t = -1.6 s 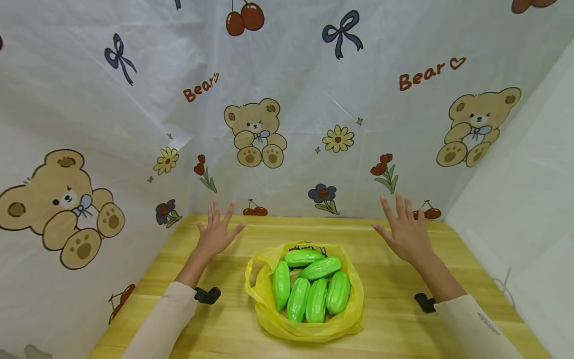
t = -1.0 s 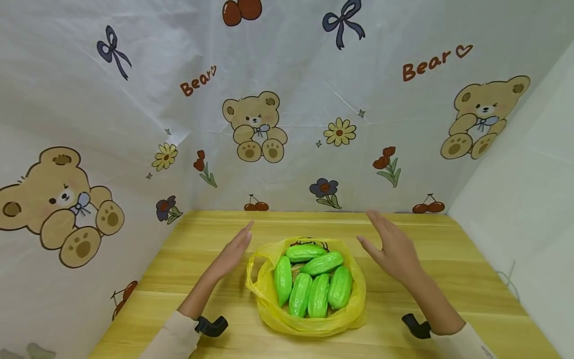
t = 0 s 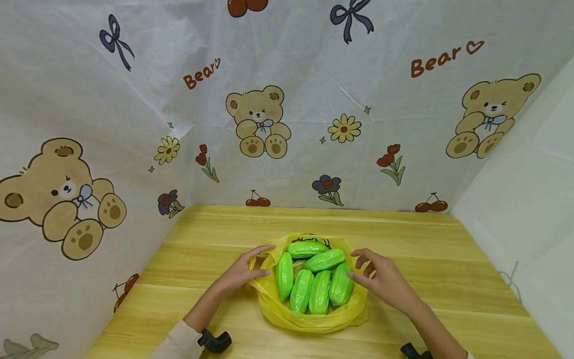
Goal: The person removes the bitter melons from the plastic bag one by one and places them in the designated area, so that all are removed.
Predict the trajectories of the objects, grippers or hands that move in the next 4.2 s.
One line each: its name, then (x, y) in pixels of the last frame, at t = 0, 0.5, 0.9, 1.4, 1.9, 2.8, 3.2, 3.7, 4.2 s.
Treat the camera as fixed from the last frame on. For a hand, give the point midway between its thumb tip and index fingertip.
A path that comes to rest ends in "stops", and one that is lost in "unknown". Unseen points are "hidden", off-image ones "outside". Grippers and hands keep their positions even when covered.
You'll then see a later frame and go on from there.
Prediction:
right hand: (353, 267) (354, 266) (354, 270) (351, 273) (350, 277) (350, 278) (352, 280) (356, 285) (357, 284)

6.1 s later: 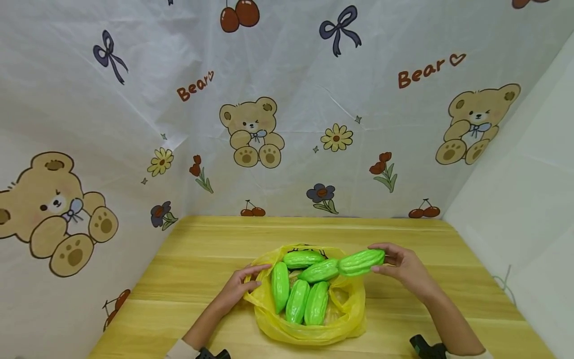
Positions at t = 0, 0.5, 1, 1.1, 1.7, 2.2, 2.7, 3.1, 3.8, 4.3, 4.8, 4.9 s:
green ridged bitter melon: (361, 262) (370, 247) (377, 238) (379, 238) (388, 237) stops
right hand: (375, 259) (384, 246) (393, 236) (394, 235) (403, 235) (405, 237) (402, 237) (402, 240) (403, 243) (404, 244) stops

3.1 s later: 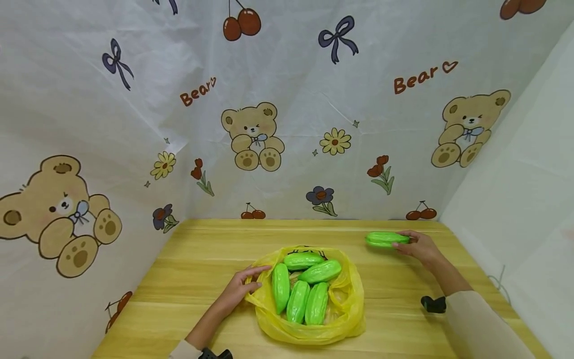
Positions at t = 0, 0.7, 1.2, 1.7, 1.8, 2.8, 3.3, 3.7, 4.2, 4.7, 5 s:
right hand: (399, 240) (401, 244) (402, 245) (405, 245) (406, 245) (387, 239) (366, 257) (352, 263) (340, 261) stops

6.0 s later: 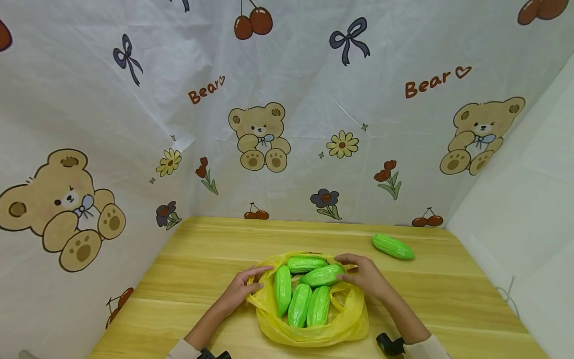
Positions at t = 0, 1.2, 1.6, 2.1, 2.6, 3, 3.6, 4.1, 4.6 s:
green ridged bitter melon: (323, 275) (323, 276) (323, 276) (323, 276) (326, 274) (327, 272) (334, 268) (337, 264) (342, 261)
right hand: (340, 268) (339, 273) (339, 274) (340, 273) (342, 272) (344, 270) (352, 265) (356, 261) (362, 259)

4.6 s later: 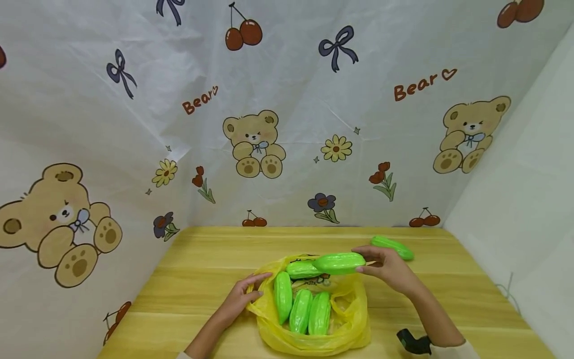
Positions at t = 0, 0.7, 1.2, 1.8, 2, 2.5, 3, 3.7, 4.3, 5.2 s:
green ridged bitter melon: (340, 263) (358, 262) (368, 267) (383, 269) (387, 268) (395, 266) (401, 263) (399, 258) (403, 264) (404, 265)
right hand: (359, 261) (381, 259) (392, 263) (405, 264) (409, 264) (416, 265) (422, 266) (423, 263) (426, 265) (430, 268)

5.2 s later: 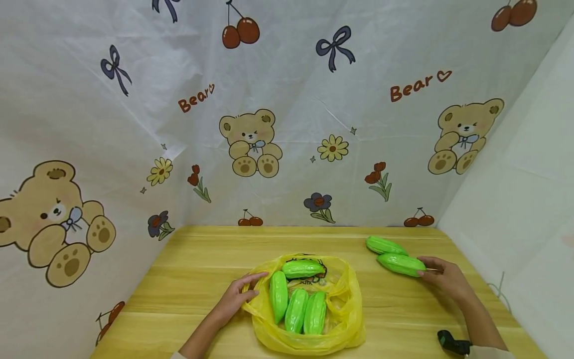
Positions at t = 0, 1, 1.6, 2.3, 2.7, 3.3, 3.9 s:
right hand: (424, 267) (431, 261) (418, 247) (387, 255) (368, 262) (348, 276) (338, 287)

